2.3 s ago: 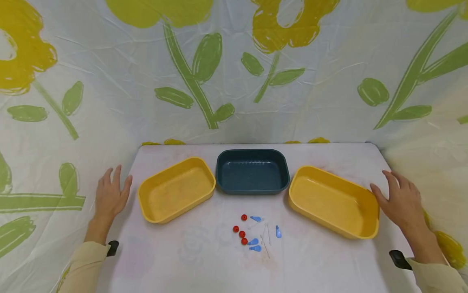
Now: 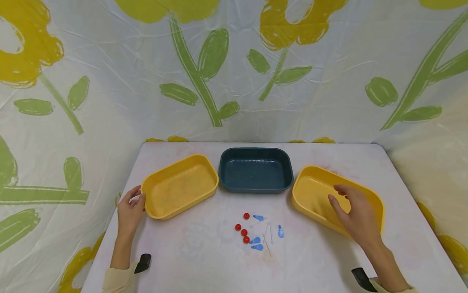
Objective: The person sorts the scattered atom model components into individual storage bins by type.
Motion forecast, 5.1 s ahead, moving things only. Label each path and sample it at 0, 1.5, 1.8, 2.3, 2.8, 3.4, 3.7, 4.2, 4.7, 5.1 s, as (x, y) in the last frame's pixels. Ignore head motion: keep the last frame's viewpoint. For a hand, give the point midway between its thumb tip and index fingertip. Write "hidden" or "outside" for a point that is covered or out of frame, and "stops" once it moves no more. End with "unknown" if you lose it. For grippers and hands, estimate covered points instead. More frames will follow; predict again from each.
thin white stick: (255, 225) (255, 225) (255, 225) (255, 225) (255, 225) (254, 223) (254, 222) (250, 216) (243, 206) (236, 197)
right hand: (340, 195) (290, 207) (283, 212) (271, 219) (264, 224) (263, 225) (263, 223) (260, 217) (249, 208) (242, 197)

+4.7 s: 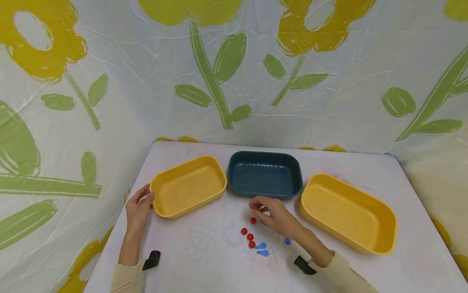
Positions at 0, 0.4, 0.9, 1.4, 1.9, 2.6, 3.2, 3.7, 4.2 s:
thin white stick: (252, 210) (245, 200) (235, 191) (225, 185) (215, 179) (204, 181) (201, 187) hidden hidden
right hand: (257, 212) (251, 201) (242, 189) (232, 182) (223, 175) (211, 176) (206, 181) (208, 185) (210, 183)

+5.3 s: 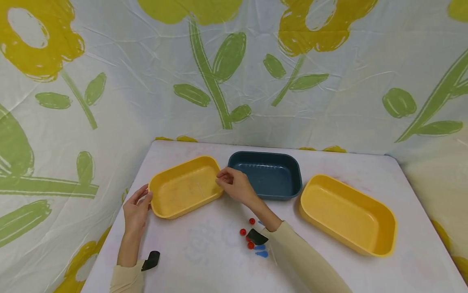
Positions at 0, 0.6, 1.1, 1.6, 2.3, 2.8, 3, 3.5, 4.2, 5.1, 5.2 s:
thin white stick: (272, 253) (272, 253) (272, 253) (272, 253) (272, 253) (272, 253) (272, 253) (272, 253) (271, 251) (268, 236) (267, 233)
right hand: (224, 180) (238, 187) (247, 196) (257, 203) (270, 218) (274, 230) (274, 238) (277, 243) (275, 244) (274, 226) (273, 224)

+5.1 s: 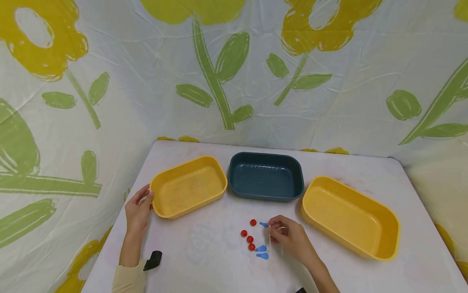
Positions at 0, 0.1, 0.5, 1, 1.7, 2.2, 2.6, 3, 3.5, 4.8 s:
thin white stick: (270, 237) (269, 234) (263, 224) (257, 209) (245, 194) (236, 183) (224, 179) (216, 178) (205, 181) (194, 192)
right hand: (275, 227) (275, 225) (271, 215) (266, 201) (255, 185) (246, 175) (233, 172) (224, 171) (213, 175) (201, 187)

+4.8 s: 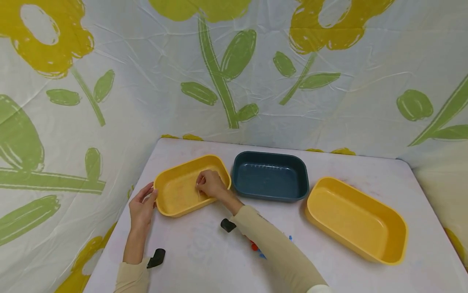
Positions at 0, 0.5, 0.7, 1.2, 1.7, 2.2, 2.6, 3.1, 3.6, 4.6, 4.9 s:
right hand: (204, 186) (205, 186) (206, 184) (212, 181) (219, 181) (229, 185) (238, 190) (252, 196) (266, 204) (281, 224) (283, 230)

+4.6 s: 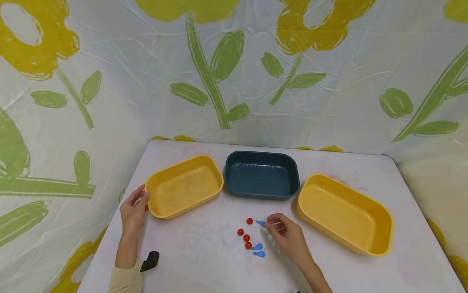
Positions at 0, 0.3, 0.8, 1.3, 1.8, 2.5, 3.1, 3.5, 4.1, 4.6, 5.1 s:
thin white stick: (267, 235) (267, 235) (267, 235) (267, 235) (266, 234) (263, 231) (257, 220) (249, 210) (236, 196) (225, 188) (213, 184)
right hand: (273, 222) (275, 227) (275, 233) (273, 233) (274, 232) (270, 225) (264, 212) (257, 202) (244, 188) (234, 179) (221, 175)

